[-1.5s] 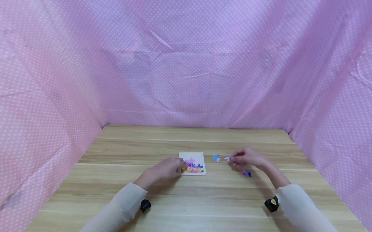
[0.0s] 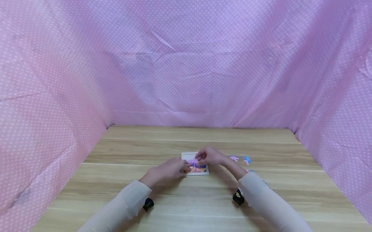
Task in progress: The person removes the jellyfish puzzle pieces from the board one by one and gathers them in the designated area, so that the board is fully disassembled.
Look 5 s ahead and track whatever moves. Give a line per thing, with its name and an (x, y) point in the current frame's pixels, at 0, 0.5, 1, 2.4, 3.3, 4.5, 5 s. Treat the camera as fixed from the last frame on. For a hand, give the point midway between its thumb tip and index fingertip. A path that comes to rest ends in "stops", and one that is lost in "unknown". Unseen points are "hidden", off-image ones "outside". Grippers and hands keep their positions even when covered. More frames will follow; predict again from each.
pink and purple puzzle piece: (195, 163) (195, 162) (196, 160) (234, 168) (233, 171) stops
right hand: (195, 164) (196, 165) (197, 160) (237, 168) (236, 167) (193, 157) (187, 161)

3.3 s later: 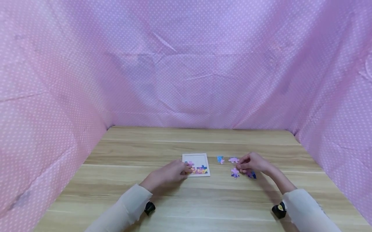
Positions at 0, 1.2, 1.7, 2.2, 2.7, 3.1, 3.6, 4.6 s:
left hand: (189, 176) (184, 178) (184, 177) (182, 178) (181, 175) (182, 176) (182, 175) (186, 179)
right hand: (237, 169) (194, 159) (188, 163) (187, 165) stops

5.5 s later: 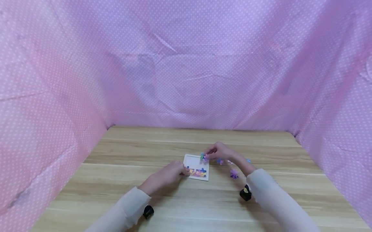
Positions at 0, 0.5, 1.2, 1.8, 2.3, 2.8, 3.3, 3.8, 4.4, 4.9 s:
green and pink puzzle piece: (204, 157) (218, 163) (222, 170) stops
right hand: (205, 158) (219, 164) (224, 170) (226, 167) (212, 163) (202, 168) (200, 174) (200, 174) (200, 173) (204, 170)

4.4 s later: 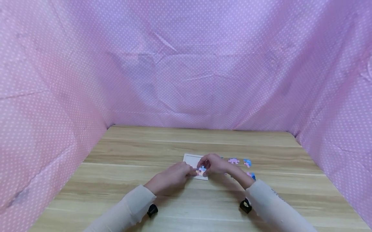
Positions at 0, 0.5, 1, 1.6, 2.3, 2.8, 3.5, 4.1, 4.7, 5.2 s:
yellow and dark blue corner puzzle piece: (202, 171) (204, 170) (212, 171) (225, 175) (241, 186) (252, 191) stops
left hand: (194, 177) (194, 177) (195, 179) (194, 178) (187, 178) (188, 178) (185, 181) (184, 181) (187, 180) (187, 180)
right hand: (200, 174) (205, 170) (211, 169) (224, 172) (242, 183) (252, 189) (255, 189) (254, 186) (238, 172) (218, 170)

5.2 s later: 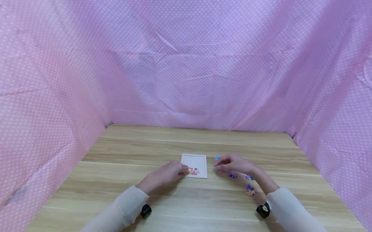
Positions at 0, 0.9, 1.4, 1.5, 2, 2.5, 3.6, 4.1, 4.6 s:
orange and pink puzzle piece: (194, 172) (194, 172) (193, 171) (193, 171) (193, 170) (199, 170) (232, 183) (233, 186) (234, 185)
right hand: (216, 169) (192, 170) (191, 174) (191, 174) (193, 173) (199, 169) (232, 182) (235, 185) (235, 184)

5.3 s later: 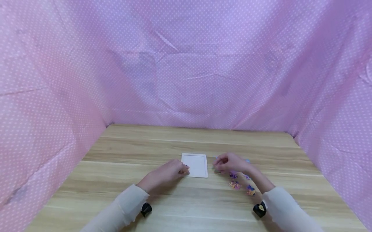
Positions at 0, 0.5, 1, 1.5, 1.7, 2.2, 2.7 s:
yellow and orange corner puzzle piece: (187, 170) (187, 170) (187, 170) (188, 167) (191, 168) (215, 174) (218, 184)
right hand: (214, 169) (195, 167) (186, 170) (188, 169) (191, 167) (214, 172) (219, 182)

